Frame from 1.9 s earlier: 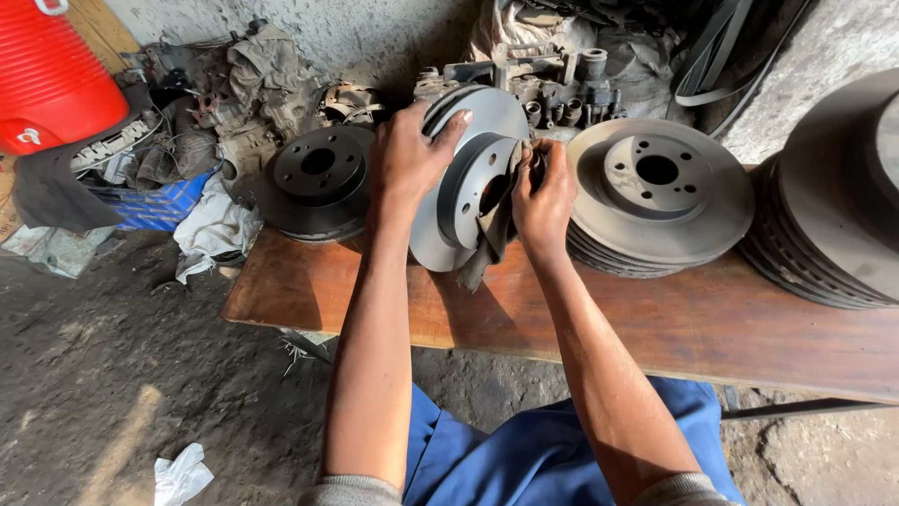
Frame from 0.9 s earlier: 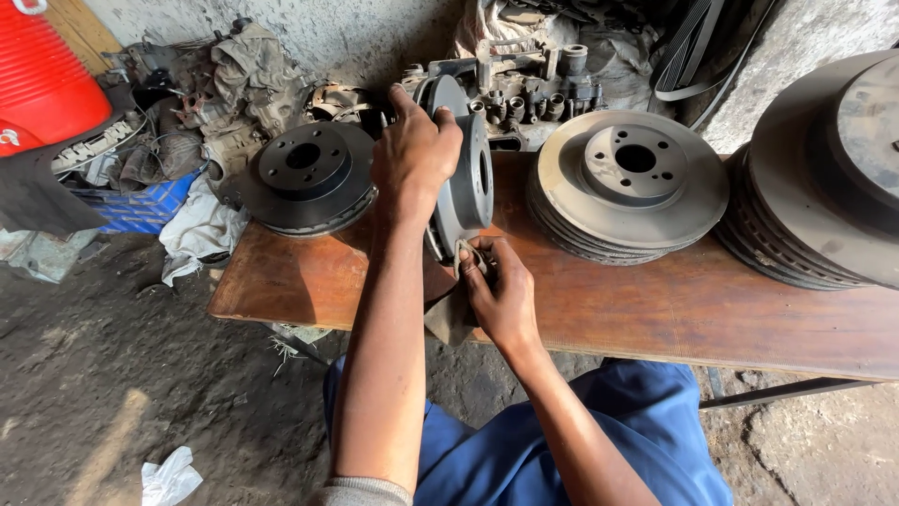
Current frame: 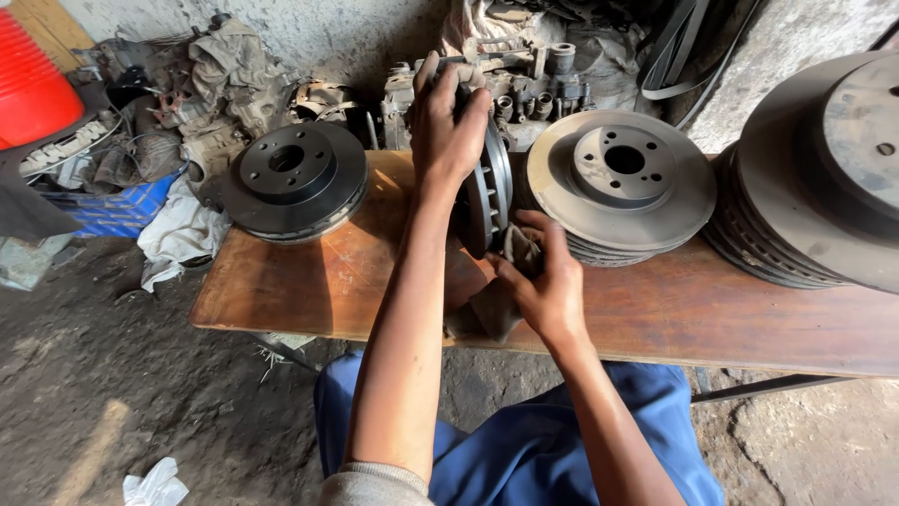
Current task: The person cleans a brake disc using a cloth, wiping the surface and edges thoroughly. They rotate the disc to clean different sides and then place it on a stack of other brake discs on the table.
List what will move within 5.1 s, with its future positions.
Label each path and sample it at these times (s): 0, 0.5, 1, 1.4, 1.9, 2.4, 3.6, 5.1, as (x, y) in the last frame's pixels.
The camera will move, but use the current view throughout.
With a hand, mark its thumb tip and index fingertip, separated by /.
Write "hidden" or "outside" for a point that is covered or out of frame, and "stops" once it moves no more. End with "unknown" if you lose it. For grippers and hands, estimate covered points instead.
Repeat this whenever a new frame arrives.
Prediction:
vented metal brake disc: (482, 171) (482, 174) (472, 178) (480, 172) (479, 172) (479, 168) (465, 165) (460, 164)
dirty grey-brown cloth: (506, 278) (509, 280) (499, 196) (508, 212) (511, 232) (504, 239) (497, 237) (478, 265)
left hand: (484, 97)/(487, 90) (489, 94)/(468, 80) (480, 91)/(463, 100) (473, 75)/(472, 80) (468, 71)/(470, 78) (462, 58)/(472, 86) (424, 30)/(440, 89) (444, 38)/(463, 95)
right hand: (492, 261)/(520, 217) (520, 242)/(527, 225) (494, 158)/(510, 140) (526, 200)/(513, 171) (520, 201)/(519, 181) (519, 206)/(520, 186) (478, 237)/(514, 202) (490, 215)/(489, 200)

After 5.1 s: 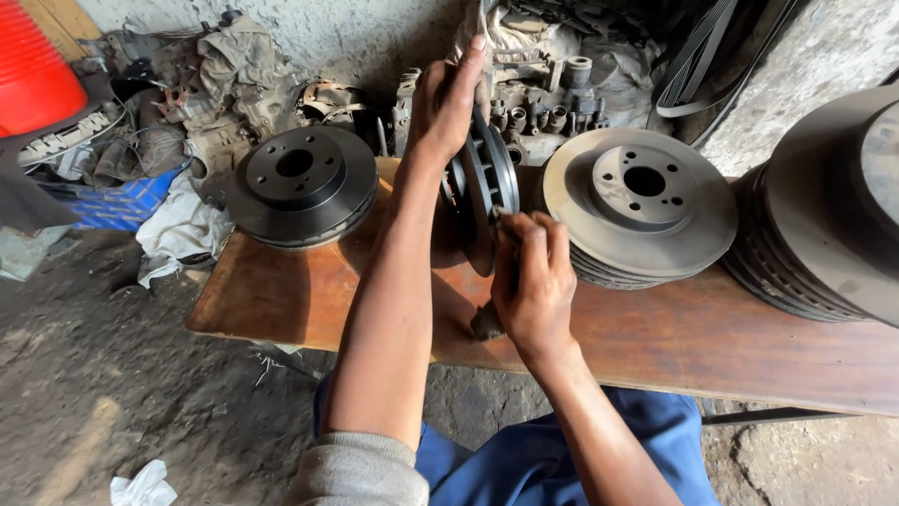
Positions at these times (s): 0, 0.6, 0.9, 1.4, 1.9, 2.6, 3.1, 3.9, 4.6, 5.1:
vented metal brake disc: (480, 180) (478, 172) (479, 171) (471, 169) (474, 165) (465, 170) (466, 162) (475, 185) (465, 187) (464, 183)
dirty grey-brown cloth: (497, 288) (496, 240) (497, 265) (486, 256) (483, 254) (469, 240) (480, 260) (498, 279) (483, 278) (470, 273)
left hand: (473, 49)/(486, 108) (471, 34)/(480, 104) (472, 39)/(480, 103) (478, 36)/(479, 103) (479, 29)/(465, 94) (474, 30)/(476, 96) (463, 18)/(444, 80) (471, 47)/(474, 107) (460, 53)/(472, 119) (455, 51)/(468, 105)
right hand: (513, 236)/(512, 221) (502, 209)/(513, 189) (487, 248)/(512, 219) (488, 170)/(490, 157) (483, 215)/(493, 198) (470, 163)/(479, 148) (482, 239)/(487, 227) (479, 278)/(512, 266) (487, 253)/(499, 235) (474, 196)/(483, 185)

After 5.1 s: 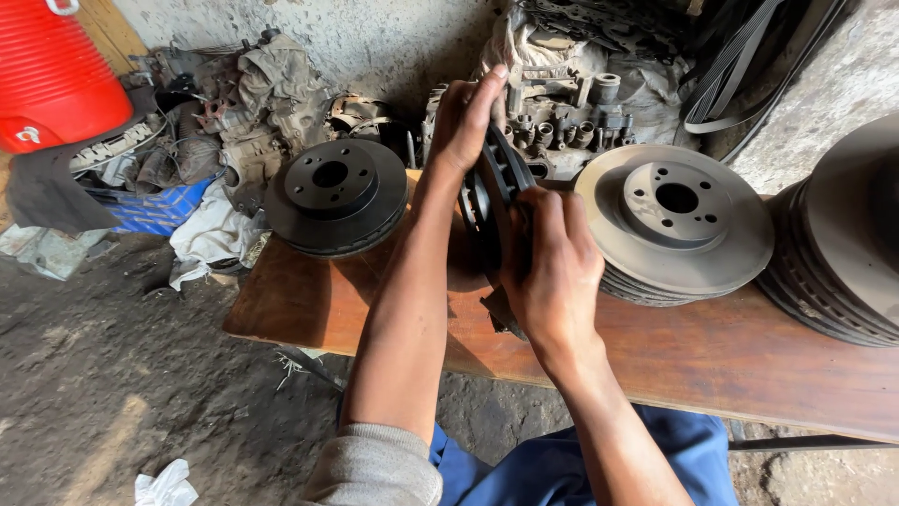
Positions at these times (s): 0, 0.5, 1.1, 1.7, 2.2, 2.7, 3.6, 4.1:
dirty grey-brown cloth: (506, 288) (505, 282) (509, 286) (501, 303) (512, 336) (510, 337) (512, 297) (541, 283)
left hand: (494, 73)/(503, 124) (488, 65)/(498, 119) (492, 72)/(493, 122) (488, 67)/(496, 117) (490, 68)/(495, 117) (486, 86)/(494, 123) (494, 97)/(500, 136) (515, 95)/(515, 132)
right hand: (512, 213)/(521, 202) (512, 213)/(517, 195) (524, 214)/(527, 202) (518, 243)/(523, 233) (515, 305)/(522, 293) (513, 291)/(528, 273) (509, 236)/(515, 206) (532, 180)/(533, 156)

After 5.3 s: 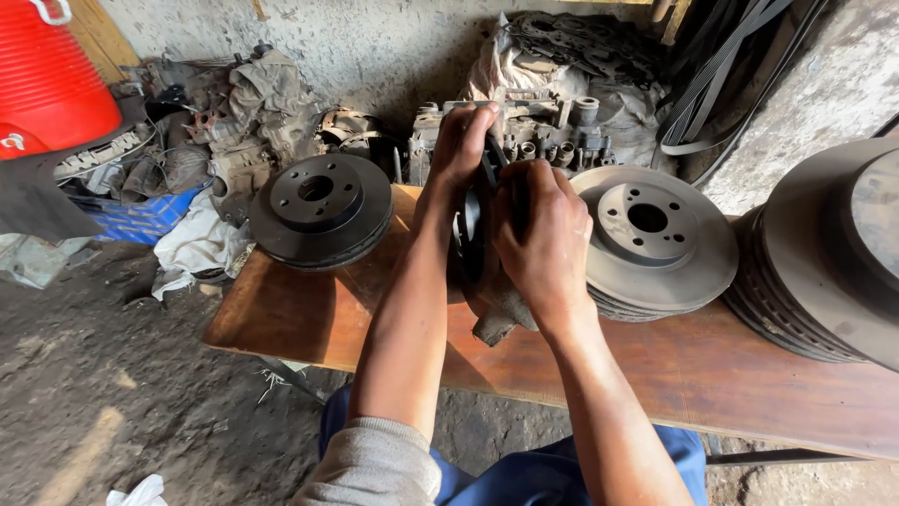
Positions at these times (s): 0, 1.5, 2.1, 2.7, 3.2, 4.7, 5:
dirty grey-brown cloth: (500, 298) (489, 293) (489, 323) (479, 303) (487, 334) (470, 238) (472, 272)
left hand: (500, 104)/(501, 147) (453, 98)/(470, 144) (456, 98)/(475, 144) (459, 108)/(475, 145) (453, 97)/(472, 139) (460, 89)/(481, 155) (454, 83)/(479, 151)
right hand: (501, 193)/(510, 180) (492, 287)/(490, 269) (475, 323)/(495, 308) (475, 231)/(486, 224) (490, 321)/(497, 310) (471, 246)/(473, 217) (469, 278)/(470, 259)

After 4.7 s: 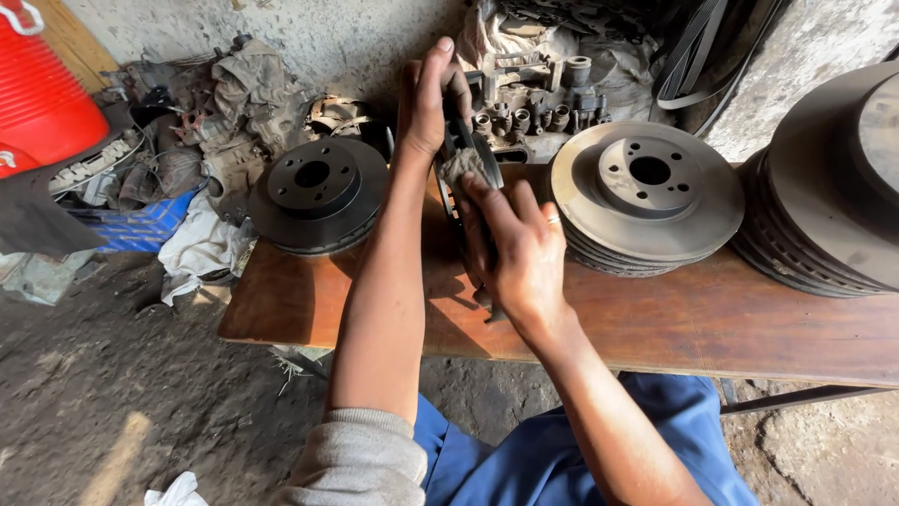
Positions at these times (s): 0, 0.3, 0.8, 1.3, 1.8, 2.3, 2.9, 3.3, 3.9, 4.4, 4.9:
dirty grey-brown cloth: (468, 197) (472, 232) (471, 268) (481, 254) (469, 276) (484, 251) (487, 327) (491, 286) (484, 278) (491, 308) (523, 296)
left hand: (444, 43)/(471, 114) (436, 37)/(469, 110) (441, 42)/(468, 108) (434, 40)/(460, 103) (447, 44)/(470, 106) (440, 39)/(460, 100) (441, 38)/(459, 97) (437, 41)/(456, 96) (437, 37)/(453, 91) (433, 37)/(452, 92) (454, 55)/(445, 91)
right hand: (470, 205)/(469, 176) (470, 238)/(469, 219) (474, 208)/(475, 194) (482, 211)/(493, 208) (470, 210)/(481, 209) (488, 233)/(502, 241) (483, 301)/(492, 298) (481, 258)/(491, 258) (483, 271)/(486, 252) (484, 293)/(485, 281) (519, 276)/(530, 256)

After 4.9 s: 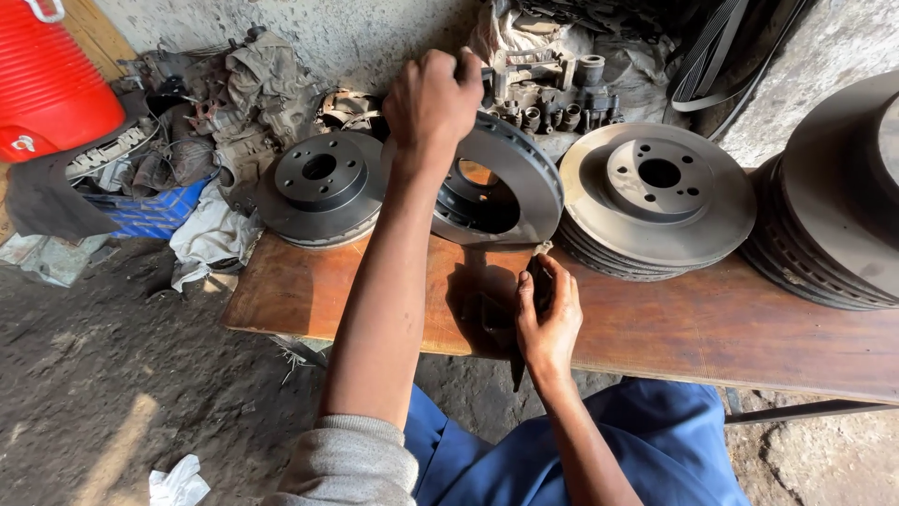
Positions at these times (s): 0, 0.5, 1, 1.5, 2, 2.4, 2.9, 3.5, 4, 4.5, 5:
vented metal brake disc: (480, 177) (473, 182) (459, 181) (467, 181) (459, 180) (458, 179) stops
dirty grey-brown cloth: (531, 298) (506, 270) (480, 281) (465, 278) (484, 298) (469, 283) (461, 283) (450, 269) (469, 290) (436, 268) (447, 285)
left hand: (469, 52)/(459, 88) (502, 65)/(470, 96) (485, 76)/(449, 129) (495, 83)/(454, 113) (477, 81)/(447, 110) (473, 81)/(444, 112) (475, 80)/(443, 115) (466, 79)/(431, 121) (459, 86)/(436, 137) (464, 86)/(441, 136) (454, 91)/(431, 137)
right hand: (527, 277)/(540, 258) (515, 248)/(499, 228) (474, 242)/(461, 227) (424, 224)/(427, 217) (465, 257)/(445, 230) (434, 238)/(432, 225) (454, 254)/(424, 222) (416, 214)/(415, 216) (442, 241)/(447, 230) (412, 216)/(410, 206) (438, 254)/(429, 240)

